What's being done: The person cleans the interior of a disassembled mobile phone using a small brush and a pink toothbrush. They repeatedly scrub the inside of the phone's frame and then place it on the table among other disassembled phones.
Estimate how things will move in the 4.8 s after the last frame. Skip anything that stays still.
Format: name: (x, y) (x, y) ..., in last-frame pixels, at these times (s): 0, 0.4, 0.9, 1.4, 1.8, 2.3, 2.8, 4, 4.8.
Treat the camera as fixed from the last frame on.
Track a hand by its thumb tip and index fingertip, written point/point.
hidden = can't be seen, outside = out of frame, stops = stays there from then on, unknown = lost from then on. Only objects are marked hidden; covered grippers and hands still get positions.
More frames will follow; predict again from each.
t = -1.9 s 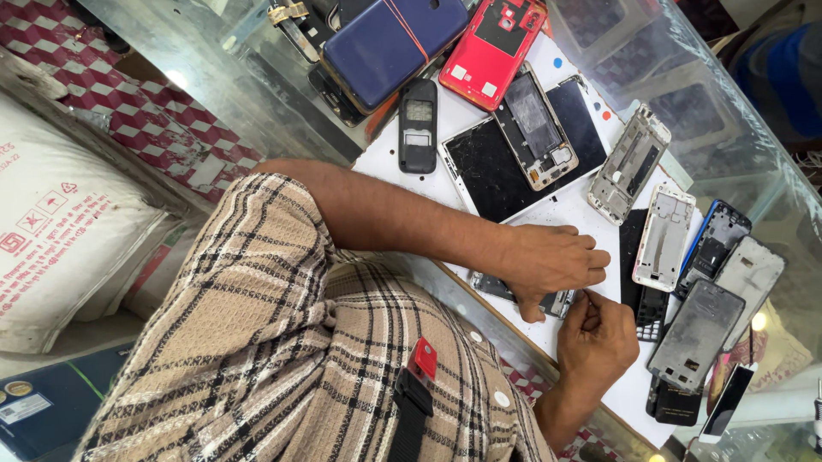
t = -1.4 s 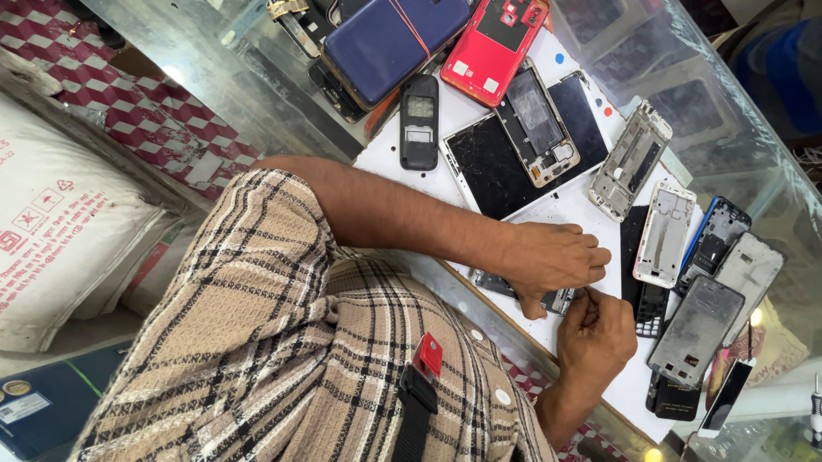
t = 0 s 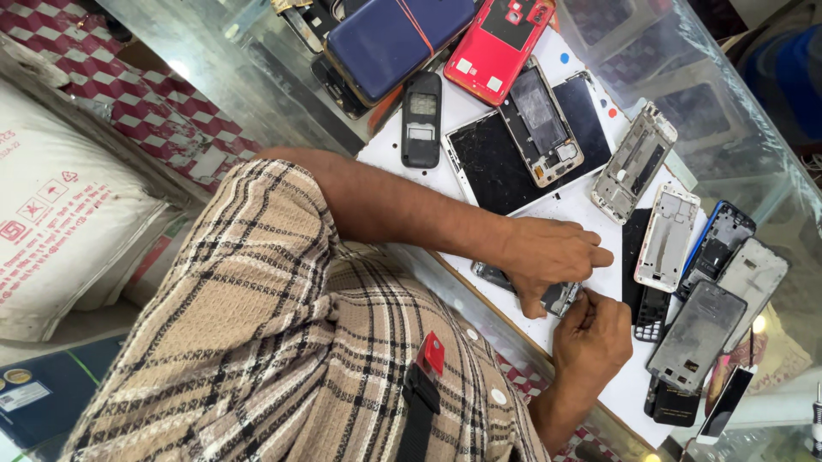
dark phone frame with silver edges: (524, 285) (522, 289) (533, 291) (537, 295) (530, 300) (522, 293) (524, 294) (537, 287) (531, 300)
left hand: (531, 304)/(553, 273) (530, 313)/(577, 279) (533, 313)/(551, 277) (533, 317)/(546, 274) (555, 300)/(549, 277) (566, 284)/(561, 271) (578, 277)/(581, 267) (514, 305)/(552, 256) (515, 314)/(556, 279)

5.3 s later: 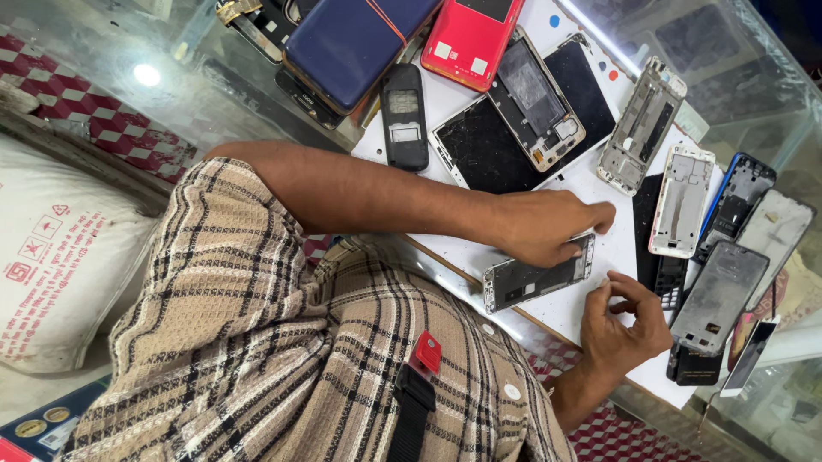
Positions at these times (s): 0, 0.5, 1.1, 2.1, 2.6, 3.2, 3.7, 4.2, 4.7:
dark phone frame with silver edges: (538, 275) (575, 263) (587, 275) (606, 269) (604, 265) (604, 264) (605, 261) (577, 268) (581, 277)
small thin metal tool: (637, 290) (672, 303) (608, 261) (570, 260) hidden hidden hidden hidden hidden
left hand: (569, 252)/(595, 226) (582, 238)/(592, 202) (553, 256)/(574, 220) (559, 268)/(609, 213) (565, 258)/(604, 214) (558, 269)/(603, 213) (554, 264)/(593, 215) (543, 260)/(573, 229) (536, 272)/(572, 227)
right hand: (608, 278)/(616, 284) (657, 282)/(669, 277) (616, 272)/(617, 261) (574, 264)/(582, 259) (574, 258)/(586, 264) (574, 267)/(582, 265) (580, 261)/(588, 261) (561, 251)/(575, 261) (570, 268)/(578, 256)

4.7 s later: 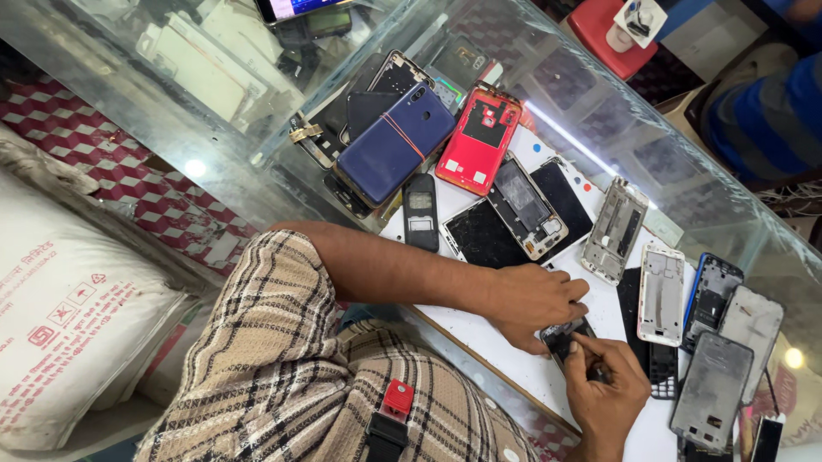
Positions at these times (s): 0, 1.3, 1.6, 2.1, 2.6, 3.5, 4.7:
dark phone frame with silver edges: (586, 354) (597, 342) (599, 341) (596, 346) (592, 346) (604, 348) (613, 350)
small thin metal tool: hidden hidden (568, 334) (583, 318) (590, 309) (617, 320) (608, 362)
left hand: (543, 348)/(574, 307) (550, 345)/(586, 295) (550, 348)/(590, 298) (548, 352)/(584, 298) (548, 351)/(581, 301) (549, 354)/(582, 297) (561, 350)/(576, 315)
right hand: (575, 345)/(581, 334) (570, 335)/(580, 338) (573, 339)/(579, 340) (585, 322)/(592, 323) (591, 316)/(596, 317) (625, 325)/(629, 327) (611, 369)/(623, 359)

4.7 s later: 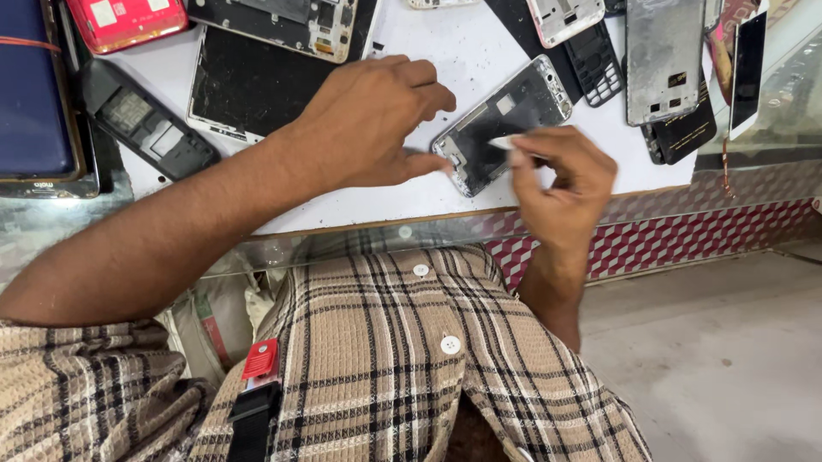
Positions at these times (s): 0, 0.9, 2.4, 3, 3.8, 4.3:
small thin metal tool: (503, 144) (470, 116) (472, 114) (452, 123) (454, 122) (445, 127)
left hand: (443, 167)/(440, 110) (445, 152)/(440, 124) (441, 141)/(427, 126) (442, 138)/(429, 123) (435, 156)/(433, 112) (433, 149)/(429, 125)
right hand: (511, 150)/(518, 129) (480, 120)/(489, 113) (482, 118)/(492, 118) (476, 120)/(484, 117) (460, 134)/(465, 122) (452, 132)/(460, 123)

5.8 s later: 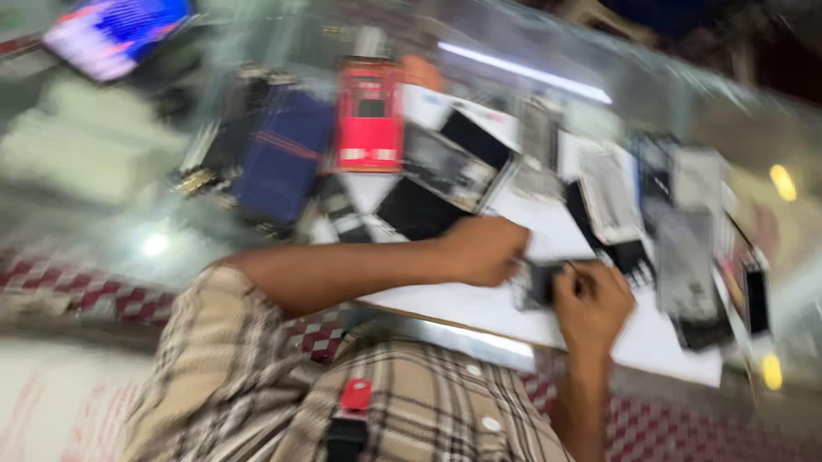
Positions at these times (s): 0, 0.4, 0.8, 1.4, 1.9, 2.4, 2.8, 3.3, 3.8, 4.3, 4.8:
dark phone frame with silver edges: (560, 286) (543, 288) (540, 295) (551, 275) (554, 284) (550, 287) (553, 281) (551, 279) (552, 279) (548, 280) (545, 283)
small thin metal tool: hidden (557, 273) (546, 275) (528, 278) hidden hidden hidden hidden (605, 256) (591, 257) (591, 272)
left hand: (512, 270)/(511, 257) (512, 304)/(523, 255) (499, 325)/(514, 271) (515, 328)/(535, 229) (511, 331)/(520, 260) (507, 329)/(516, 261) (504, 324)/(511, 262) (508, 320)/(523, 256) (504, 318)/(518, 257) (503, 317)/(516, 256) (500, 321)/(508, 260)
right hand: (564, 266)/(572, 266) (557, 275)/(563, 274) (511, 288)/(518, 278) (533, 289)/(539, 281) (538, 281)/(544, 277) (586, 272)/(593, 273) (561, 267)/(567, 267) (579, 266)/(587, 264) (611, 260)/(615, 255) (595, 263)/(600, 255) (591, 275)/(596, 267)

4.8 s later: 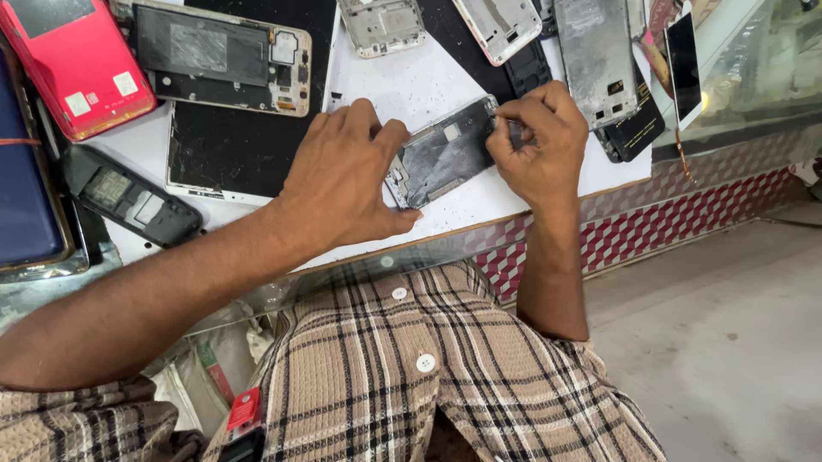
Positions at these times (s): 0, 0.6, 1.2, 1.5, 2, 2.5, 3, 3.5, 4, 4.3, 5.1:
dark phone frame with silver edges: (444, 153) (449, 154) (463, 165) (463, 174) (475, 166) (478, 169) (475, 168) (473, 171) (479, 177) (463, 177) (456, 174)
small thin metal tool: (495, 117) hidden hidden hidden hidden hidden (434, 172) hidden hidden hidden hidden
left hand: (407, 219)/(391, 140) (417, 266)/(400, 172) (391, 133)/(456, 101) (407, 148)/(476, 111) (417, 172)/(464, 108) (420, 173)/(452, 122) (414, 175)/(462, 114) (413, 179)/(463, 118) (414, 176)/(455, 116) (405, 181)/(450, 119) (408, 184)/(437, 117)
right hand: (496, 121)/(498, 109) (487, 119)/(489, 108) (487, 151)/(487, 133) (481, 157)/(477, 145) (451, 170)/(452, 158) (456, 148)/(463, 139) (447, 175)/(449, 167) (454, 164)/(460, 157) (479, 143)/(484, 134) (460, 145)/(465, 134) (444, 145)/(454, 138)

